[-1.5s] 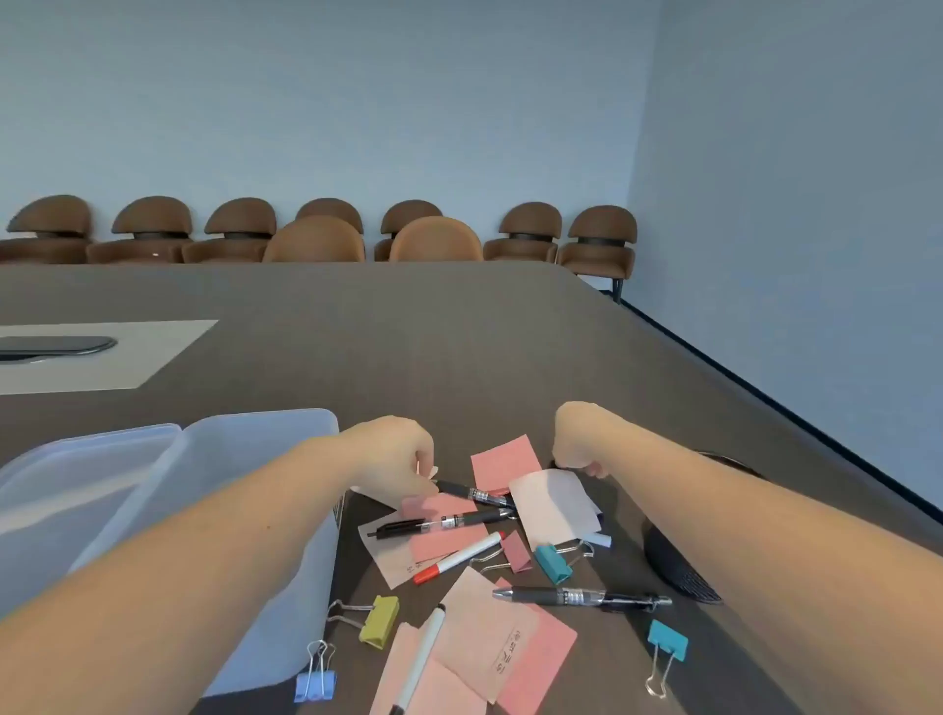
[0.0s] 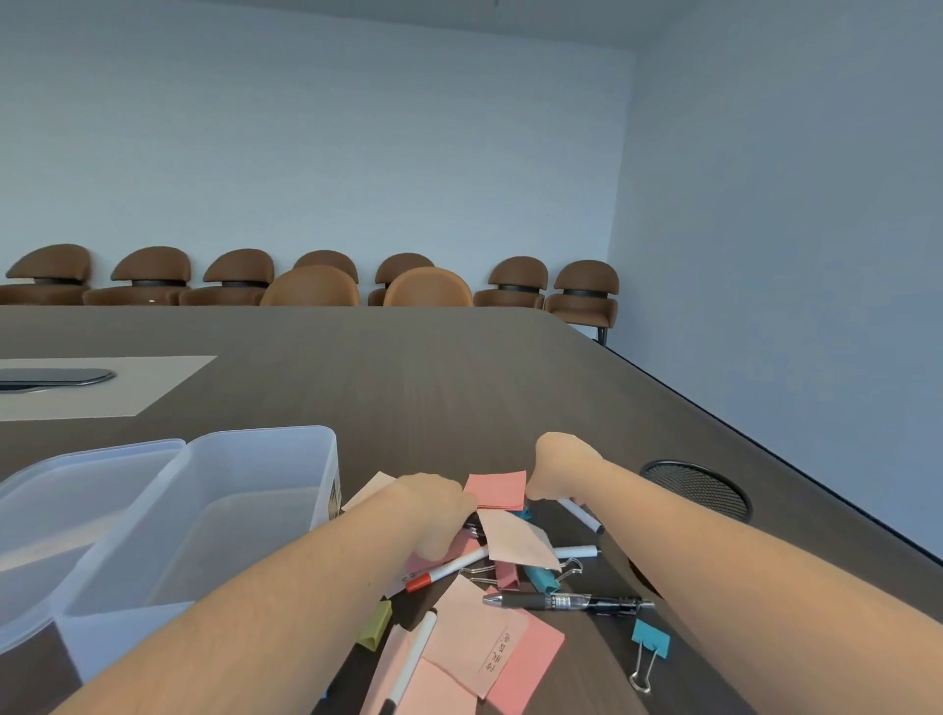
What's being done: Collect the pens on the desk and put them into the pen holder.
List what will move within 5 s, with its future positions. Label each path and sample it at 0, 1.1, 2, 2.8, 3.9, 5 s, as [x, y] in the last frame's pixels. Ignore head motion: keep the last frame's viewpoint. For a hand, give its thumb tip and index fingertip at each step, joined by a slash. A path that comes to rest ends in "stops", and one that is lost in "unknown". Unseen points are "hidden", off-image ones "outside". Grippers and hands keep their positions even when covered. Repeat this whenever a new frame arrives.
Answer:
black click pen: hidden [448, 433] [432, 466] [447, 479] [573, 546] [398, 399]
black click pen: hidden [373, 542] [348, 584] hidden hidden [397, 533]
black click pen: [567, 601] [567, 601] [567, 601] [567, 601] [581, 609] [421, 421]
white marker with black cap: [575, 551] [592, 559] hidden [539, 444] [579, 408] [500, 445]
left hand: [449, 536]/[460, 512] [422, 469]/[427, 467] [403, 507]/[408, 505] [426, 519]/[424, 516] [561, 620]/[540, 595] [430, 419]/[430, 442]
right hand: [539, 487]/[544, 481] [557, 546]/[546, 510] [569, 561]/[562, 524] [563, 491]/[549, 457] [587, 436]/[583, 438] [523, 458]/[520, 470]

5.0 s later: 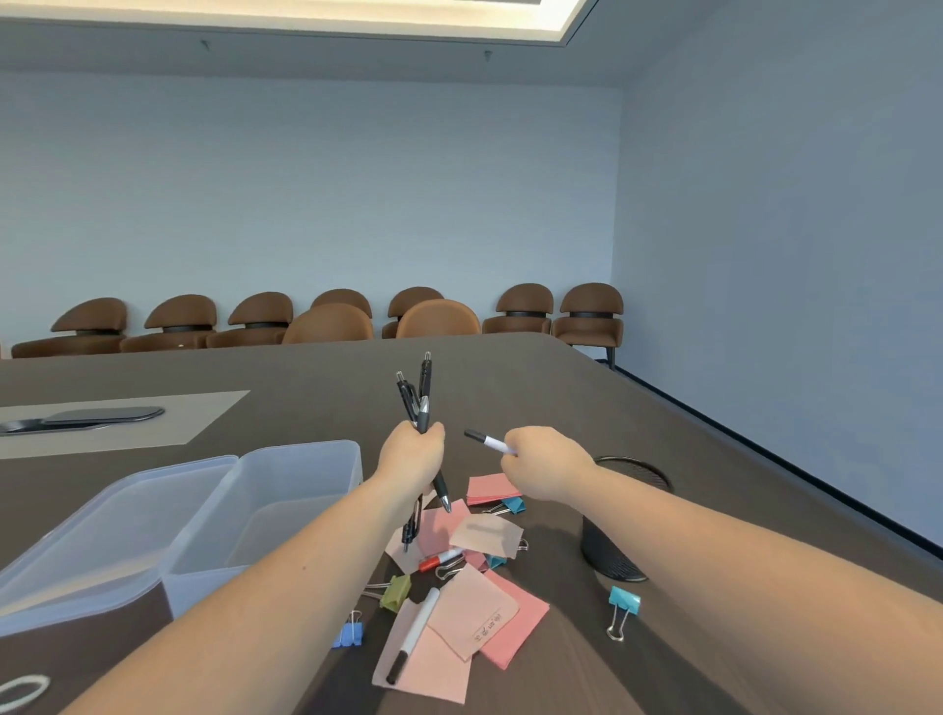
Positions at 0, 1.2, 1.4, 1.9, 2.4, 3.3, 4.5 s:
black click pen: [410, 410] [419, 436] [408, 436] [389, 432] [397, 428] [391, 447] [449, 536]
black click pen: [413, 516] [419, 550] [416, 547] [408, 542] [412, 544] [387, 582] [389, 638]
black click pen: [429, 427] [430, 412] [419, 411] [397, 409] [406, 406] [403, 424] [460, 526]
white marker with black cap: [494, 444] [528, 484] [518, 489] [453, 542] [468, 548] [475, 557] [501, 464]
white marker with red cap: [441, 557] [441, 557] [441, 557] [441, 555] [474, 555] [482, 549] [521, 471]
left hand: [436, 425]/[436, 443] [435, 443]/[439, 443] [425, 444]/[434, 456] [407, 440]/[409, 454] [416, 439]/[417, 457] [414, 463]/[413, 474] [442, 598]/[433, 579]
right hand: [513, 454]/[511, 464] [508, 478]/[520, 510] [492, 482]/[496, 503] [467, 555]/[454, 550] [494, 550]/[483, 544] [511, 539]/[496, 537] [498, 474]/[498, 485]

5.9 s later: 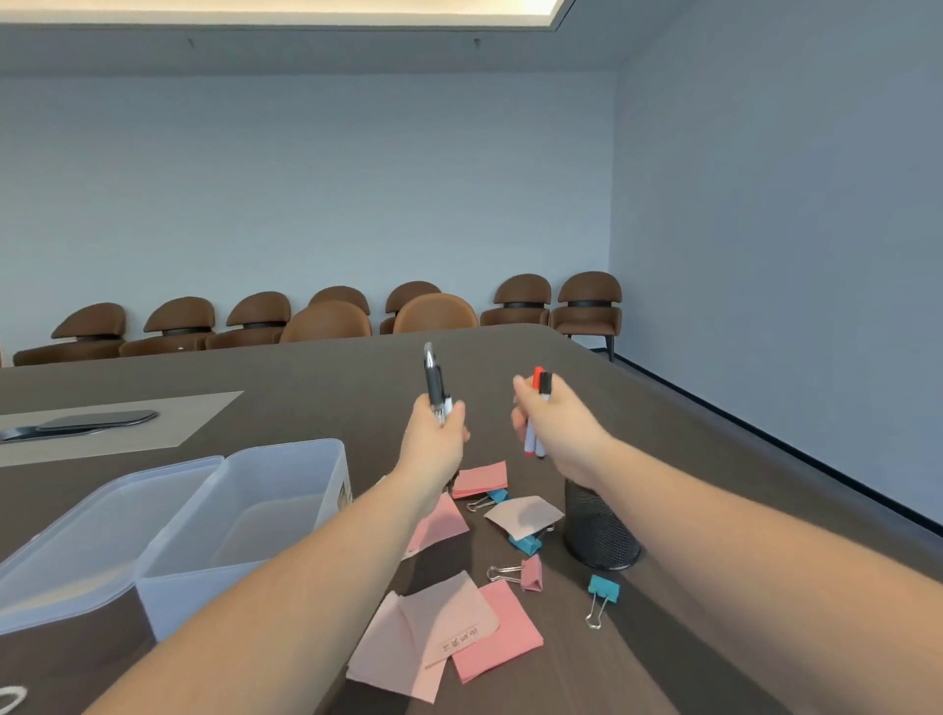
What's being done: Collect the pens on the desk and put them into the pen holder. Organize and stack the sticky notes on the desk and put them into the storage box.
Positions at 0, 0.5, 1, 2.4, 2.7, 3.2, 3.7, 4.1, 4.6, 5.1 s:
black click pen: [435, 386] [452, 387] [491, 380] hidden hidden hidden hidden hidden hidden hidden
black click pen: hidden [465, 433] [507, 421] hidden hidden hidden hidden hidden hidden hidden
black click pen: hidden [470, 385] [515, 375] hidden hidden hidden hidden hidden hidden hidden
white marker with black cap: [542, 414] [555, 422] [608, 407] hidden hidden hidden hidden hidden hidden hidden
white marker with red cap: [532, 411] [549, 418] [600, 404] [605, 504] hidden hidden hidden hidden hidden hidden
white marker with black cap: [448, 410] [480, 433] [532, 425] hidden hidden hidden hidden hidden hidden hidden
pink sticky note pad: [480, 479] [480, 479] [480, 479] [480, 479] [480, 479] [480, 479] [480, 479] [461, 476] [464, 479] [474, 471]
pale pink sticky note: [523, 516] [523, 516] [523, 516] [523, 516] [523, 516] [501, 514] [486, 448] hidden hidden hidden
pink sticky note: [441, 525] [441, 525] [441, 525] [441, 525] [441, 525] [457, 515] [444, 463] [432, 457] [427, 484] [428, 480]
cream sticky note: [394, 492] [394, 492] [394, 492] [394, 492] [394, 492] [394, 492] [381, 485] [371, 480] [361, 474] [360, 481]
left hand: [457, 399]/[456, 403] [490, 402]/[505, 406] [540, 395]/[556, 399] [488, 401]/[493, 400] [422, 488]/[419, 497] [437, 534]/[436, 517] [415, 477]/[419, 472] [407, 472]/[412, 462] [418, 499]/[400, 467] [409, 503]/[400, 478]
right hand: [515, 377]/[516, 397] [527, 382]/[520, 402] [575, 371]/[568, 393] [563, 369]/[557, 373] [475, 468]/[470, 467] [534, 528]/[510, 511] [517, 459]/[507, 450] [481, 472]/[477, 463] [484, 493]/[476, 474] [494, 483]/[485, 470]

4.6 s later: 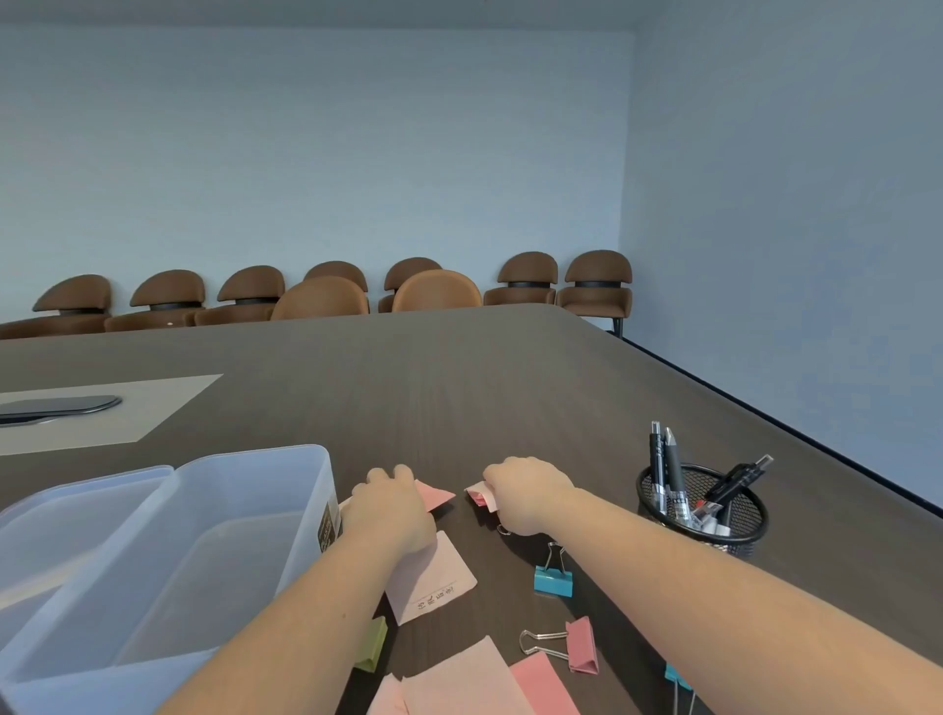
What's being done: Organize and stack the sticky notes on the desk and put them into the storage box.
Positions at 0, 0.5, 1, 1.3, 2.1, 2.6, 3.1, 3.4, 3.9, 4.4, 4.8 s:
pink sticky note pad: [480, 495] [494, 485] [491, 482] [493, 465] [511, 518] [512, 527] [518, 542] [522, 639] outside hidden hidden
pink sticky note: [433, 495] [434, 490] [427, 478] [440, 453] [454, 558] [455, 524] [449, 507] [439, 595] hidden hidden hidden
pale sticky note with writing: [432, 579] [432, 579] [432, 579] [432, 579] [460, 603] hidden hidden hidden hidden hidden hidden
stack of pink sticky notes: [471, 684] [471, 684] [471, 684] [471, 684] [471, 684] [471, 684] [471, 684] [471, 684] [480, 680] [483, 669] [487, 601]
left hand: [423, 521]/[400, 477] [411, 526]/[400, 491] [389, 508]/[392, 492] [406, 476]/[406, 466] [423, 589]/[410, 573] [409, 549]/[416, 533] [403, 538]/[411, 512] [360, 641]/[435, 549] outside outside/[431, 706] [389, 650]/[389, 684]
right hand: [505, 514]/[494, 487] [519, 502]/[506, 484] [518, 501]/[504, 481] [526, 484]/[511, 466] [553, 537]/[536, 523] [555, 539]/[534, 527] [574, 551]/[546, 537] [600, 638]/[561, 624] outside/[560, 707] outside [580, 666]/[559, 653]

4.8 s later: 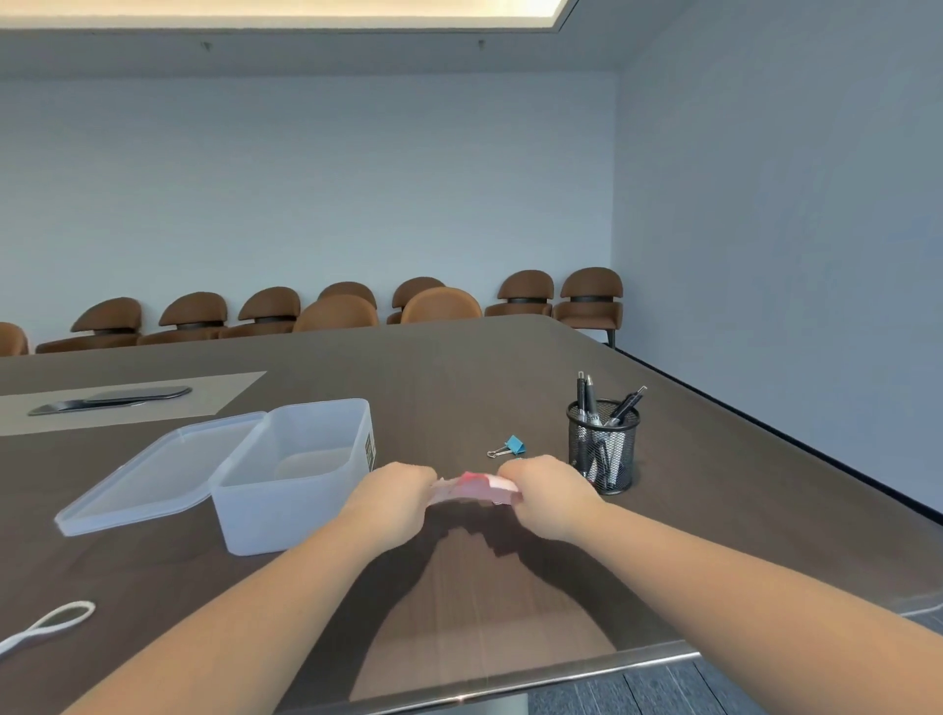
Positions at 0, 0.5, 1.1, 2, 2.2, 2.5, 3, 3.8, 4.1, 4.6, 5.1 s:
stack of pink sticky notes: [474, 488] [463, 453] [461, 471] [463, 491] [463, 487] [460, 437] [327, 433] [321, 484] [320, 473] [326, 463] [314, 460]
left hand: [415, 487]/[416, 501] [442, 460]/[441, 456] [440, 491]/[447, 452] [466, 498]/[458, 459] [457, 475]/[457, 461] [443, 419]/[443, 429] [303, 419]/[302, 417] [347, 464]/[333, 463] [313, 498]/[319, 474] [300, 468]/[306, 462] [324, 427]/[334, 428]
right hand: [522, 491]/[512, 491] [501, 451]/[489, 439] [482, 459]/[477, 429] [479, 445]/[466, 453] [476, 438]/[463, 458] [482, 392]/[471, 413] [352, 420]/[371, 443] [359, 442]/[368, 449] [358, 442]/[368, 450] [360, 442]/[370, 451] [410, 433]/[434, 447]

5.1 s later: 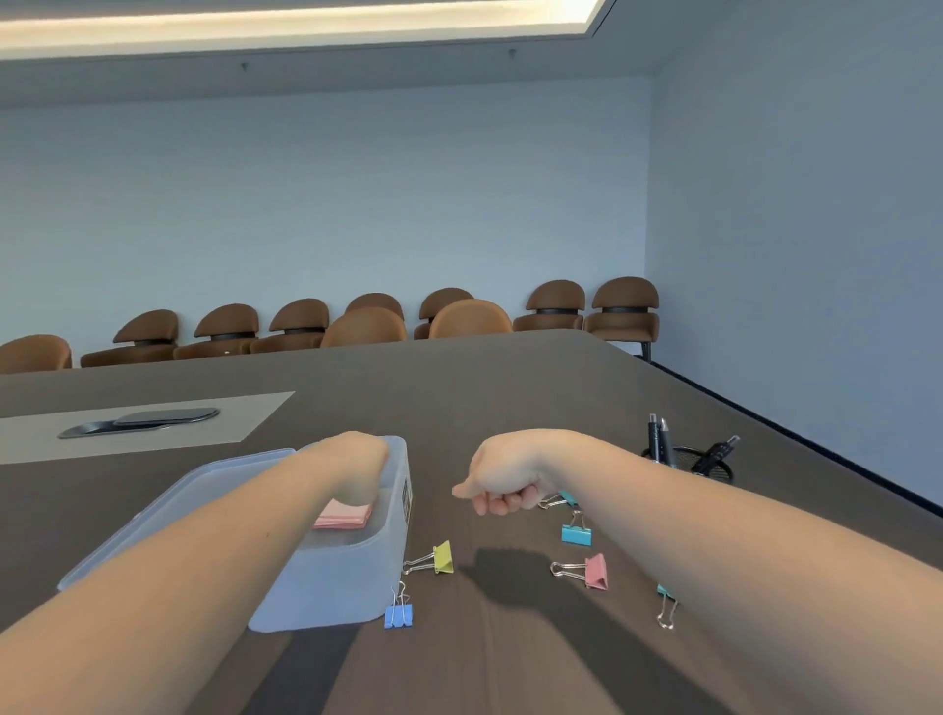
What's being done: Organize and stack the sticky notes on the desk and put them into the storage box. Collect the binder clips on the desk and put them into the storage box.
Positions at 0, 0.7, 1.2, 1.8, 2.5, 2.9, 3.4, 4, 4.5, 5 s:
teal binder clip: [665, 593] [688, 603] hidden hidden hidden hidden hidden hidden hidden hidden
teal binder clip: [576, 534] [576, 534] [576, 534] [576, 534] [576, 534] [576, 534] [563, 529] [552, 521] stops
teal binder clip: [567, 497] [567, 497] [567, 497] [567, 497] [567, 497] [571, 491] [560, 484] [546, 475] [519, 466] [514, 471]
left hand: [356, 478]/[367, 476] [412, 610]/[451, 562] [413, 591]/[431, 570] [486, 563]/[454, 547] [492, 494]/[494, 489] [578, 486]/[556, 465] [557, 497]/[554, 490] [556, 473]/[531, 469] [529, 465]/[504, 466] [525, 470]/[498, 470]
right hand: [456, 492]/[486, 512] [667, 595]/[637, 562] [652, 602]/[648, 598] [561, 561]/[575, 540] [602, 519]/[588, 499] [585, 509]/[586, 497] [565, 522]/[574, 511] [554, 529]/[568, 520] [552, 519]/[553, 517] [560, 519]/[554, 512]

